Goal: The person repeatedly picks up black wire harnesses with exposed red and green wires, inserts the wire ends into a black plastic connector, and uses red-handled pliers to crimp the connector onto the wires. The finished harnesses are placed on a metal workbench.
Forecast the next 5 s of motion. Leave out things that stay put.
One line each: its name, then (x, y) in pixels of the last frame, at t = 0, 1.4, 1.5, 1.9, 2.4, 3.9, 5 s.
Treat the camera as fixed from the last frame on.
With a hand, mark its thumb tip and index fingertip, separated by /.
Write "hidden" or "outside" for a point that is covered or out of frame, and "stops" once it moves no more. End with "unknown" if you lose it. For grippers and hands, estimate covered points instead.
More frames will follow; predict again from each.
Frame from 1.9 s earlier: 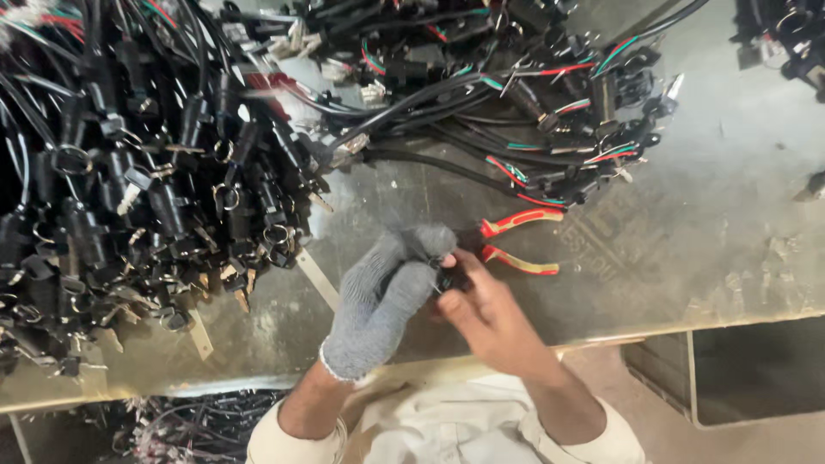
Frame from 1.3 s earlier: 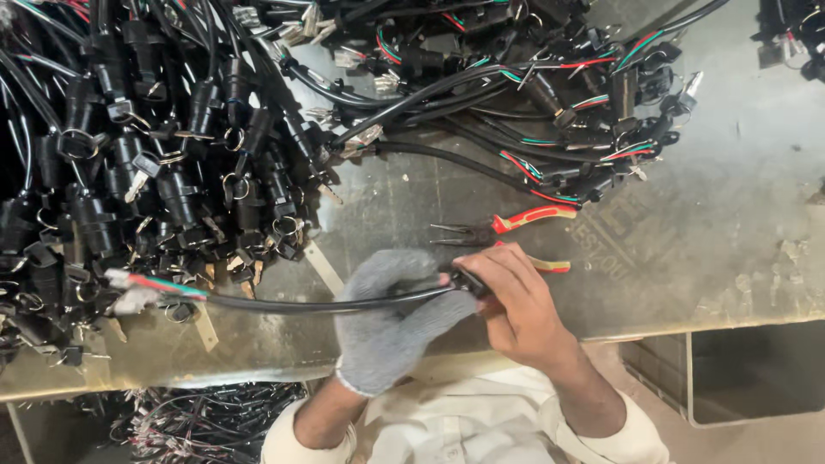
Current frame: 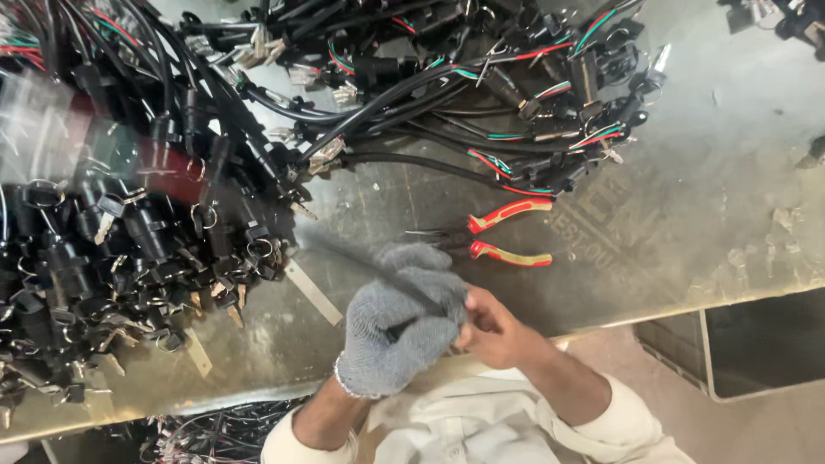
red and yellow handled pliers: (481, 237) (478, 275) (478, 276) (474, 292) (480, 296) (474, 242) (474, 242)
black key switch wire harness: (380, 275) (467, 259) (478, 262) (465, 245) (476, 246) hidden hidden
black key switch wire harness: (615, 10) (615, 10) (615, 10) (615, 10) (615, 10) (638, 5) (506, 308)
left hand: (449, 326)/(451, 313) (422, 321)/(419, 245) (443, 342)/(429, 254) (450, 318)/(413, 265) (445, 312)/(425, 268) (413, 268)/(380, 230) (444, 350)/(427, 272)
right hand: (455, 325)/(441, 292) (460, 270)/(470, 253) (463, 279)/(465, 259) (469, 299)/(473, 274) (475, 297)/(481, 279) (586, 80)/(626, 49) (471, 346)/(477, 335)

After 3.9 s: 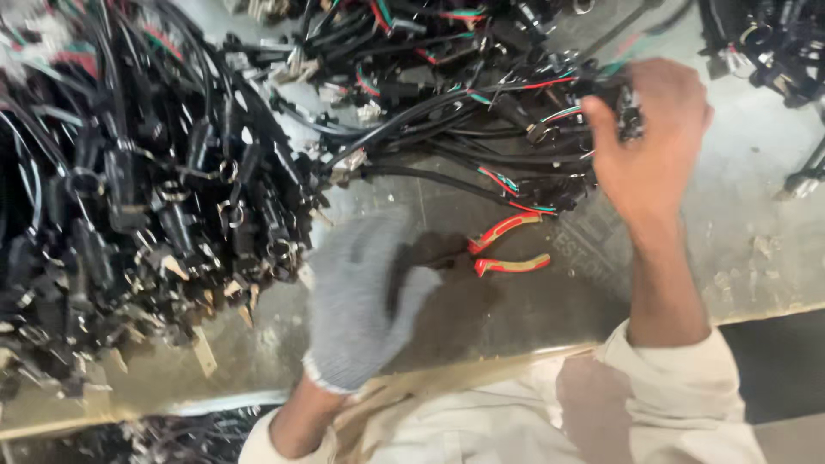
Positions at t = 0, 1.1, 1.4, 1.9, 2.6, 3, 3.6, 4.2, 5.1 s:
black key switch wire harness: (632, 54) (515, 311) (388, 320) (582, 392) (382, 318) (361, 315) (387, 263) (393, 347) (458, 238)
left hand: (422, 279)/(392, 241) (454, 353)/(440, 279) (406, 332)/(427, 312) (538, 395)/(536, 368) (446, 307)/(436, 282) (446, 330)/(419, 285) (456, 323)/(433, 278) (460, 389)/(464, 366) (416, 311)/(423, 283)
right hand: (585, 116)/(620, 91) (478, 352)/(483, 343) (426, 341)/(439, 319) (777, 416)/(722, 418) (460, 323)/(450, 291) (468, 318)/(449, 284) (455, 315)/(447, 307) (474, 371)/(445, 340) (472, 287)/(491, 238)

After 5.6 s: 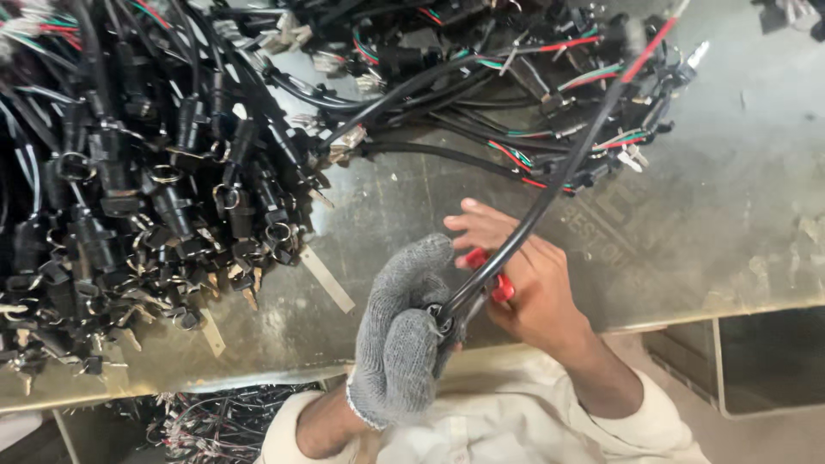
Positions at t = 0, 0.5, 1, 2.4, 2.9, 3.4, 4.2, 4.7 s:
red and yellow handled pliers: (490, 277) (489, 281) (492, 286) (497, 303) (496, 234) (503, 233) stops
black key switch wire harness: (496, 262) (494, 269) (502, 272) (520, 286) (191, 167) (116, 94) stops
black key switch wire harness: (438, 68) (438, 68) (438, 68) (438, 68) (438, 68) outside (403, 366) (515, 313)
left hand: (441, 319)/(435, 258) (437, 321)/(440, 251) (450, 365)/(441, 261) (457, 371)/(466, 287) (259, 247)/(182, 200) (441, 254)/(417, 195) (355, 300)/(396, 243) (476, 323)/(477, 317)
right hand: (488, 286)/(474, 250) (460, 274)/(485, 263) (465, 280)/(483, 266) (444, 301)/(483, 283) (471, 244)/(497, 186) (556, 28)/(565, 22) (447, 395)/(441, 358) (541, 357)/(509, 308)

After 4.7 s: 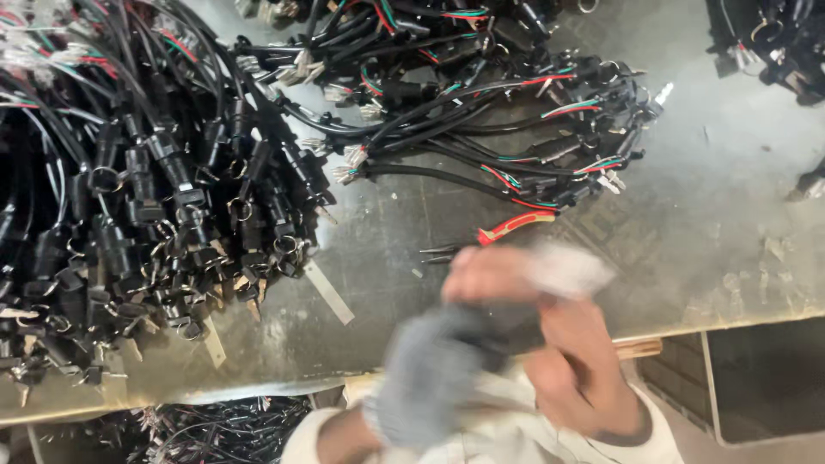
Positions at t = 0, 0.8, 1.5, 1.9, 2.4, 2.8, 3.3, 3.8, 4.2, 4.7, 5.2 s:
red and yellow handled pliers: (491, 238) (491, 238) (491, 238) (491, 238) (491, 238) (491, 238) (491, 253) (487, 287) (484, 291) (487, 319) (487, 320)
black key switch wire harness: (503, 316) (418, 233) (381, 300) (395, 281) (387, 291) (418, 243) (426, 229) (483, 266) (487, 271) (491, 271) (499, 267)
left hand: (468, 330)/(469, 325) (431, 306)/(442, 281) (455, 320)/(419, 246) (458, 306)/(431, 252) (458, 344)/(469, 318) (455, 314)/(463, 297) (412, 298)/(426, 276) (436, 329)/(442, 278) (448, 349)/(440, 263) (452, 332)/(435, 278) (435, 332)/(443, 290)
right hand: (525, 349)/(497, 310) (457, 307)/(443, 284) (473, 311)/(465, 277) (470, 315)/(458, 295) (466, 334)/(463, 320) (459, 328)/(452, 293) (479, 283)/(501, 230) (492, 303)/(479, 267) (469, 296)/(472, 274) (484, 316)/(488, 293) (479, 330)/(486, 302)

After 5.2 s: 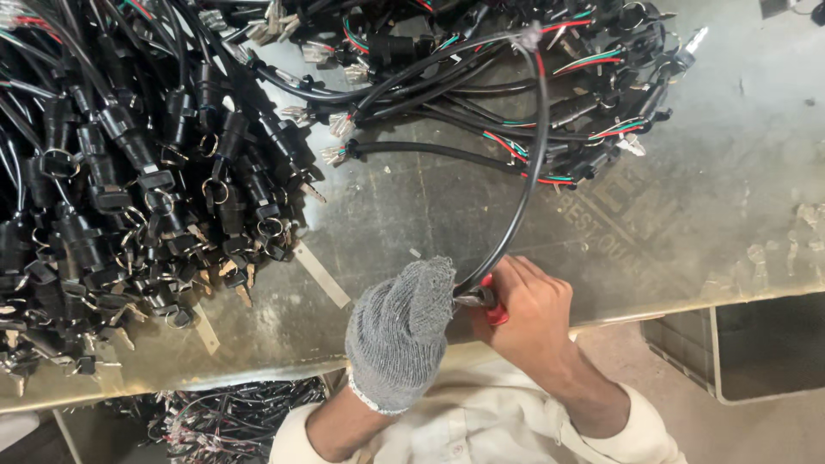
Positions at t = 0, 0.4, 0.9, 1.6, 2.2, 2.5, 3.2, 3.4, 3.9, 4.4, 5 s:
red and yellow handled pliers: (490, 299) (490, 294) (476, 285) (491, 227) stops
black key switch wire harness: (503, 245) (509, 262) (482, 264) (117, 81) stops
black key switch wire harness: (498, 36) (498, 36) (498, 36) (508, 4) (569, 285) (391, 382) (565, 411) (576, 380) (378, 241) (363, 307) (375, 266)
left hand: (435, 311)/(442, 269) (463, 353)/(460, 275) (446, 317)/(432, 256) (383, 250)/(345, 195) (444, 265)/(451, 236) (411, 257)/(419, 239) (551, 381)/(544, 364) (562, 406)/(552, 380) (426, 275)/(432, 252) (447, 301)/(404, 252) (451, 297)/(416, 241)
right hand: (481, 307)/(488, 279) (460, 293)/(481, 277) (476, 302)/(479, 275) (530, 11)/outside (527, 336)/(478, 336) (432, 390)/(430, 362) outside (824, 399)/(777, 422) (450, 290)/(440, 257) (477, 285)/(457, 252) (456, 286)/(448, 259)

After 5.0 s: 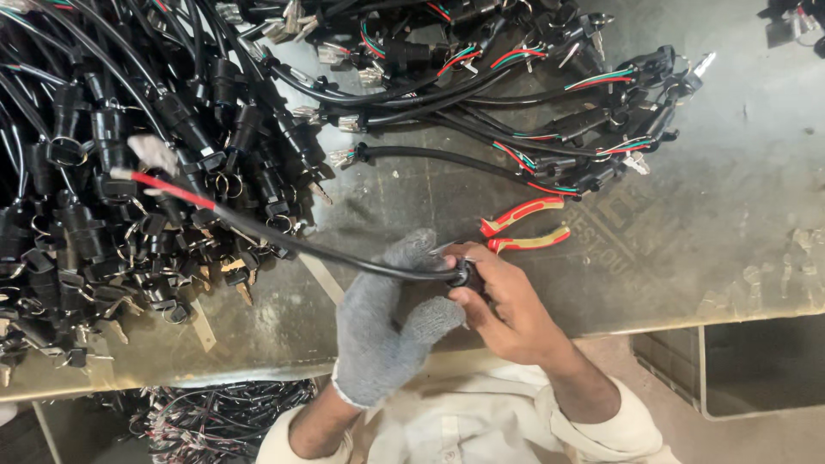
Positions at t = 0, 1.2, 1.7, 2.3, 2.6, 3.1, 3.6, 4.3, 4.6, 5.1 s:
red and yellow handled pliers: (498, 235) (498, 235) (498, 235) (493, 238) (553, 247) (482, 285) (472, 289) (470, 294) (473, 303) (485, 288)
black key switch wire harness: (380, 269) (402, 280) (374, 327) (409, 222) (491, 233) (489, 255) (453, 250) (477, 240) (528, 306) (509, 268)
left hand: (453, 303)/(422, 246) (476, 327)/(474, 271) (453, 360)/(458, 338) (408, 290)/(424, 266) (430, 313)/(445, 286) (426, 318)/(425, 249) (454, 321)/(422, 260) (451, 318)/(419, 251) (460, 383)/(475, 294) (462, 340)/(447, 258)
right hand: (457, 293)/(450, 265) (475, 312)/(465, 309) (460, 352)/(446, 315) (458, 288)/(485, 218) (509, 266)/(527, 221) (464, 279)/(473, 256) (466, 306)/(467, 267) (464, 306)/(474, 278) (439, 309)/(462, 287) (465, 300)/(476, 282)

